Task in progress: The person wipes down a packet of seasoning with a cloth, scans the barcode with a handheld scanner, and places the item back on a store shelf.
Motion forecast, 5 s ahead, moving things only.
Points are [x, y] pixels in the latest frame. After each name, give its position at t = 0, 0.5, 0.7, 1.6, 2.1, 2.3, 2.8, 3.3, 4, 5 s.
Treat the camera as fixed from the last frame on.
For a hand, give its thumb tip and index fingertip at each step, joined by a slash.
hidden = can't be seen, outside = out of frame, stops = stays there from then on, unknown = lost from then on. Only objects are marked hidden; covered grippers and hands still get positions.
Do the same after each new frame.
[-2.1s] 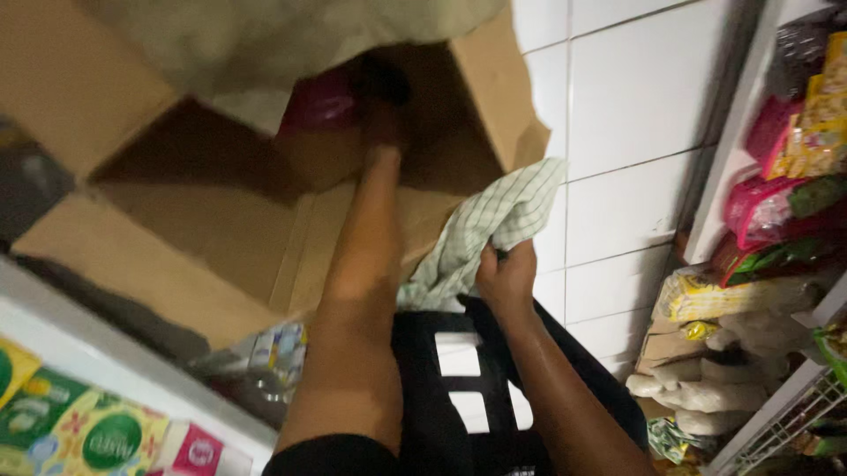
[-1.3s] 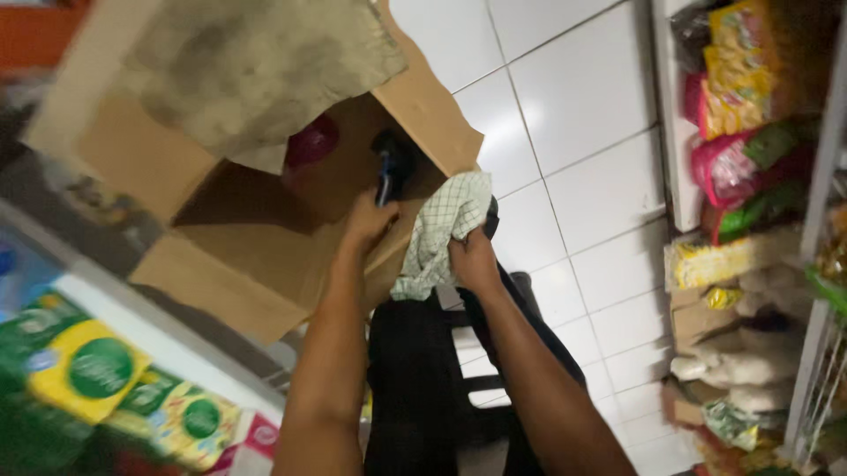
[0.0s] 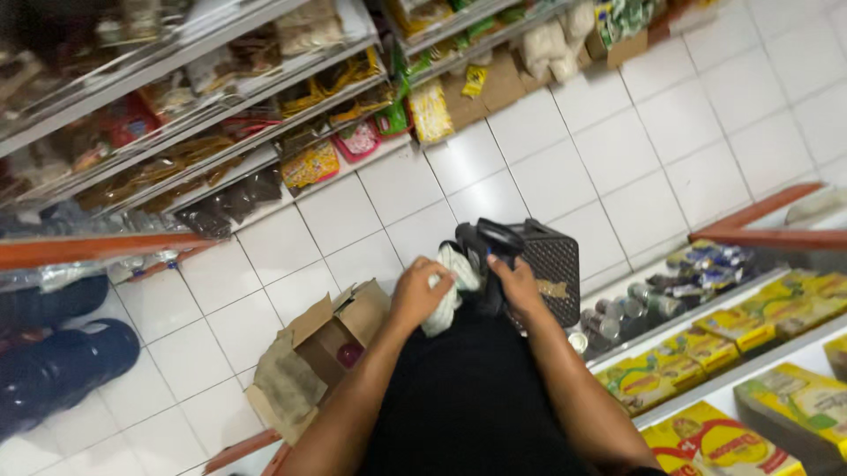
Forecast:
green checked white cloth: [450, 284] [476, 237] [474, 237] [424, 221] [426, 182] [421, 184] [420, 166] [421, 172] [403, 167] [406, 175]
black handheld barcode scanner: [498, 249] [540, 272] [538, 271] [517, 295] [517, 295] hidden hidden hidden hidden hidden
green seasoning sachet: hidden hidden hidden [389, 95] [389, 95] [390, 94] [389, 104] [386, 115] [405, 118] [386, 74]
left hand: [455, 274]/[446, 276] [475, 233]/[466, 236] [466, 229]/[459, 233] [408, 199]/[409, 198] [402, 137]/[396, 124] [398, 119]/[394, 105] [387, 111]/[385, 107] [392, 120]/[386, 103] [401, 122]/[408, 122] [392, 87]/[387, 79]
right hand: [493, 258]/[491, 255] [529, 265]/[542, 275] [527, 265]/[541, 277] [441, 210]/[434, 204] [460, 180]/[441, 170] [453, 176]/[434, 168] [448, 158]/[433, 147] [432, 157]/[432, 149] [420, 143]/[414, 137] [412, 152]/[408, 152]

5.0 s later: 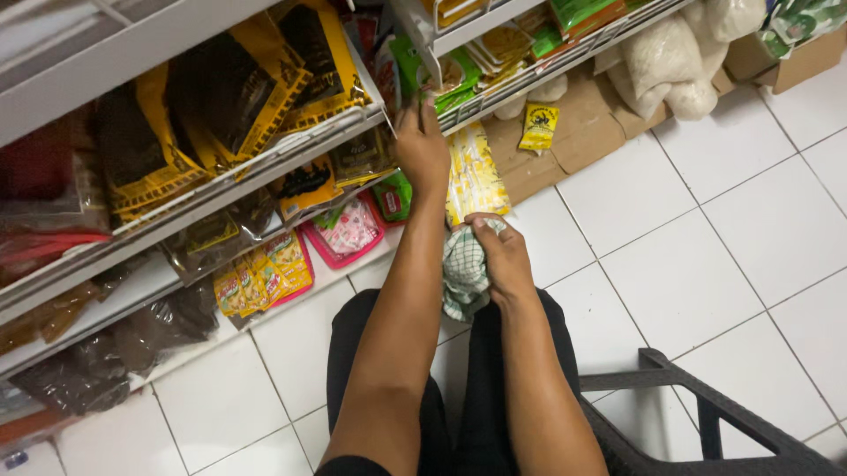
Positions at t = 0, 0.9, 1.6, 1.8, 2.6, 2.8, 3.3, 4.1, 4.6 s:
green checked white cloth: [466, 267] [476, 275] [469, 291] [469, 294] [474, 293] [484, 288] [513, 281] outside hidden
green seasoning sachet: [421, 69] [432, 86] [432, 86] [432, 86] [432, 86] [432, 86] [432, 86] hidden hidden
blue and white Kobe seasoning packet: hidden [452, 202] [467, 215] [464, 221] [465, 223] [493, 220] [462, 287] outside hidden
blue and white Kobe seasoning packet: hidden hidden hidden hidden [364, 191] [361, 215] [409, 303] [401, 454] hidden
left hand: [428, 106]/[417, 94] [447, 216]/[442, 200] [395, 89]/[388, 86] [399, 80]/[390, 80] [379, 183]/[334, 161] [390, 266]/[347, 238] [412, 290]/[406, 270] outside/[512, 406] unknown
right hand: [476, 224]/[466, 223] [476, 220]/[462, 202] [498, 226]/[487, 210] [494, 233]/[485, 217] [496, 231]/[485, 215] [527, 237]/[513, 216] [515, 290]/[501, 276] outside/[571, 444] unknown

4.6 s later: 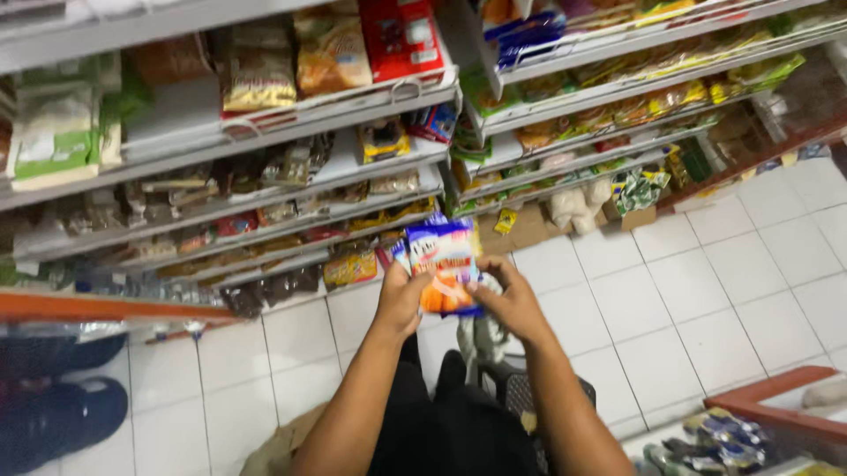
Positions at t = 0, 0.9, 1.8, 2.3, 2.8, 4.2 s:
green checked white cloth: [484, 338] [412, 286] [475, 262] [457, 241] [430, 203] [422, 323]
blue and white Kobe seasoning packet: [445, 268] [393, 201] [459, 189] [405, 208] [400, 205] [403, 277]
blue and white Kobe seasoning packet: [401, 255] [338, 181] [340, 77] stops
left hand: [433, 271]/[433, 249] [359, 193]/[349, 160] [404, 156]/[414, 152] [399, 209]/[412, 191] [389, 215]/[427, 203] [404, 276]/[418, 263]
right hand: [469, 288]/[476, 266] [431, 223]/[432, 220] [493, 211]/[496, 206] [490, 238]/[491, 219] [393, 227]/[416, 180] [438, 234]/[432, 247]

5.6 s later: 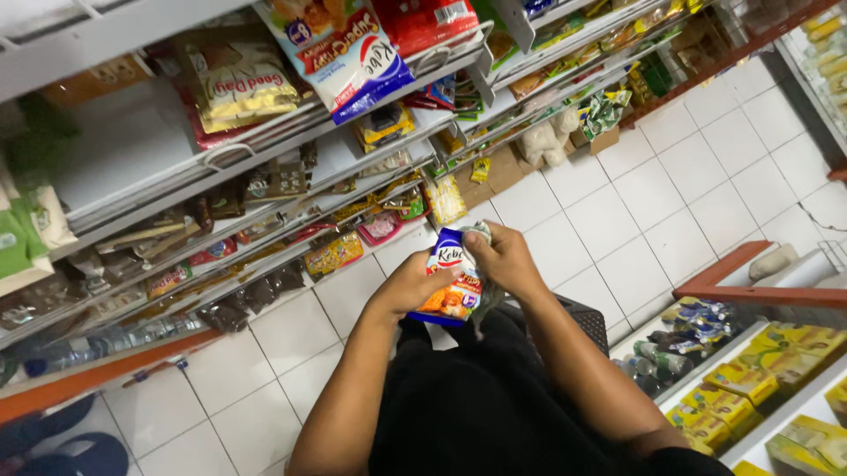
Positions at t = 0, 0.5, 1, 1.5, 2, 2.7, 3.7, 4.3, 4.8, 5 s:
green checked white cloth: [486, 271] [525, 253] [535, 290] [523, 305] [475, 315] [470, 310] [522, 305] [537, 305] [523, 323] [526, 309]
blue and white Kobe seasoning packet: [449, 279] [484, 287] [499, 367] [482, 283] [489, 311] [493, 308] [496, 344] [465, 313] [471, 291] [476, 302]
left hand: [458, 272]/[463, 264] [485, 278]/[492, 270] [501, 345]/[500, 341] [502, 319]/[493, 289] [515, 327]/[484, 286] [508, 335]/[479, 290] [482, 315]/[492, 304] [460, 307]/[479, 282] [433, 295]/[480, 269] [457, 293]/[474, 258]
right hand: [466, 236]/[472, 247] [534, 215]/[522, 234] [479, 312]/[478, 316] [523, 328]/[505, 282] [507, 347]/[483, 290] [507, 342]/[486, 283] [512, 293]/[508, 294] [486, 360]/[480, 303] [495, 383]/[476, 315] [502, 376]/[481, 310]

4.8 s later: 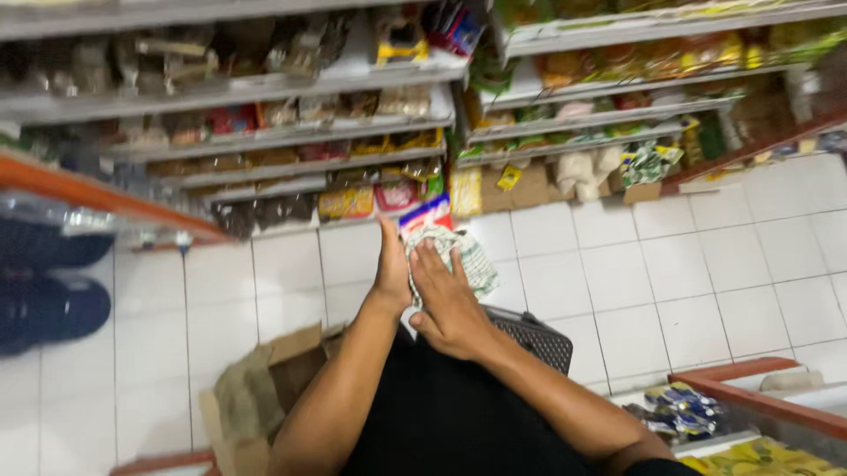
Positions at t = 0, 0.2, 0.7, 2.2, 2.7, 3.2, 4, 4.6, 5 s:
green checked white cloth: [458, 259] [462, 243] [479, 251] [476, 242] [460, 250] [460, 257] [453, 249] [457, 244] [446, 247]
blue and white Kobe seasoning packet: [427, 227] [426, 235] [437, 225] [432, 238] [418, 234] [408, 230] [405, 212] [431, 217] [432, 222]
left hand: [389, 218]/[442, 212] [410, 219]/[438, 197] [409, 221]/[449, 208] [403, 226]/[449, 211] [395, 223]/[438, 207] [380, 216]/[421, 196] [375, 209]/[419, 187] [398, 215]/[444, 196] [395, 223]/[446, 200]
right hand: [412, 301]/[419, 242] [419, 293]/[423, 236] [419, 298]/[420, 238] [441, 283]/[446, 229] [428, 307]/[428, 244] [427, 327]/[416, 264] [410, 320]/[403, 247] [417, 308]/[412, 241] [419, 311]/[418, 246]

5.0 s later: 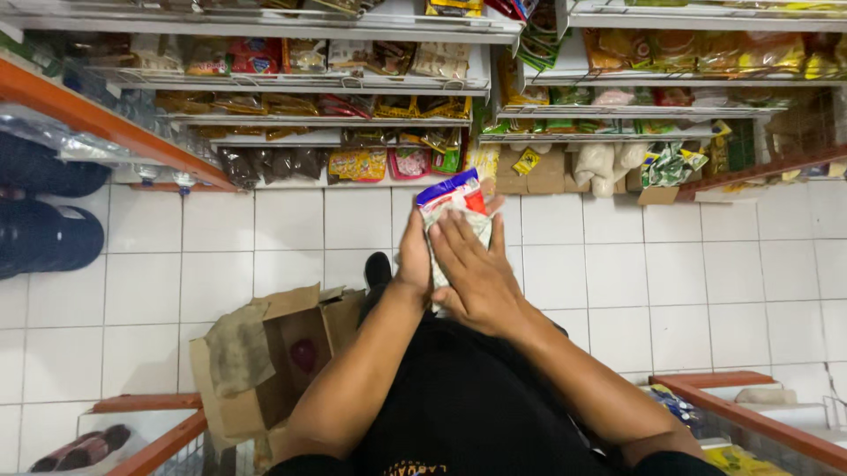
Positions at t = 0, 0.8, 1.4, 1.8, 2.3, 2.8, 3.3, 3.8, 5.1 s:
green checked white cloth: [463, 235] [451, 253] [465, 247] [462, 245] [460, 246] [441, 265] [453, 260] [435, 285] [445, 300]
blue and white Kobe seasoning packet: [451, 206] [435, 221] [429, 236] [428, 235] [427, 225] [430, 209] [422, 200] [446, 210] [418, 214]
left hand: [412, 202]/[469, 184] [395, 205]/[450, 184] [403, 211]/[440, 198] [397, 206]/[436, 196] [395, 196]/[433, 180] [387, 188]/[441, 171] [388, 191]/[431, 169] [440, 214]/[412, 171] [376, 198]/[421, 170]
right hand: [425, 299]/[434, 230] [446, 254]/[457, 206] [453, 253]/[451, 211] [444, 256]/[445, 209] [448, 244]/[452, 196] [439, 255]/[456, 200] [426, 279]/[437, 213] [442, 248]/[444, 216] [432, 279]/[452, 220]

